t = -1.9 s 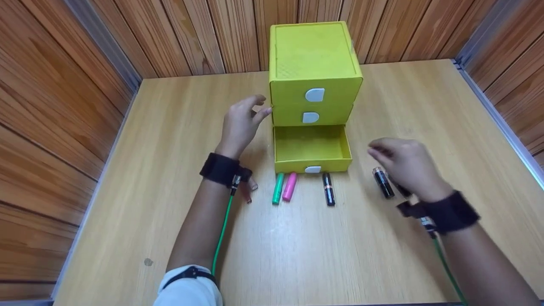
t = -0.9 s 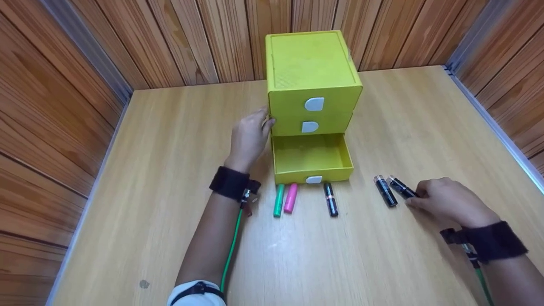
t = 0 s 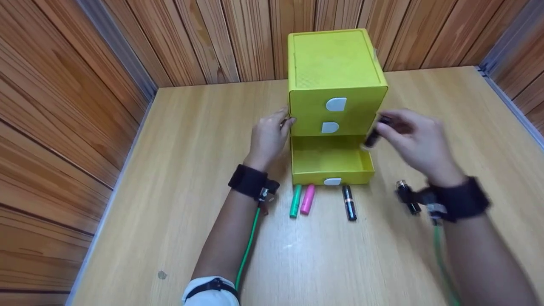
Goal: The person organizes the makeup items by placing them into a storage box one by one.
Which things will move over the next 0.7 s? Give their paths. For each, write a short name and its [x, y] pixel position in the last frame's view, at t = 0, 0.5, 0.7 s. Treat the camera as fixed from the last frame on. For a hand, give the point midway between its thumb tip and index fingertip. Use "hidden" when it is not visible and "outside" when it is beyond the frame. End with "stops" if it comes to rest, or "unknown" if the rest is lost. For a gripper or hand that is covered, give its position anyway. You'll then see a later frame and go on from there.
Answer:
black lipstick tube with gold end: [375, 134] [315, 138] [316, 143]
right hand: [382, 123] [318, 127] [317, 131]

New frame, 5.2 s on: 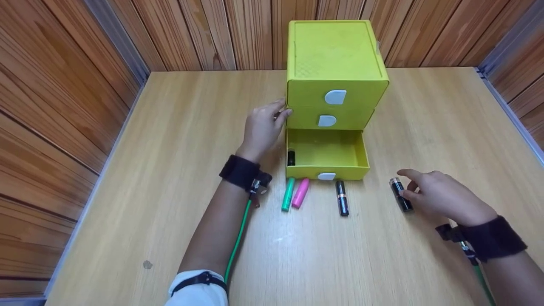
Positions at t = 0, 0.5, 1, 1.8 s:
black lipstick tube with gold end: [400, 195] [398, 194] [392, 187] [358, 151]
right hand: [403, 184] [397, 186] [392, 179] [361, 144]

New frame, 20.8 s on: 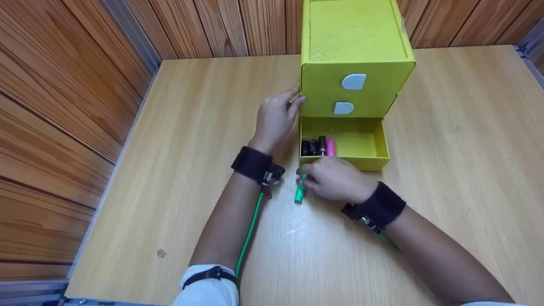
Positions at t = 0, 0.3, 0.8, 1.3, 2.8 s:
green lip balm tube: hidden [301, 188] [306, 192] [303, 187] [329, 142]

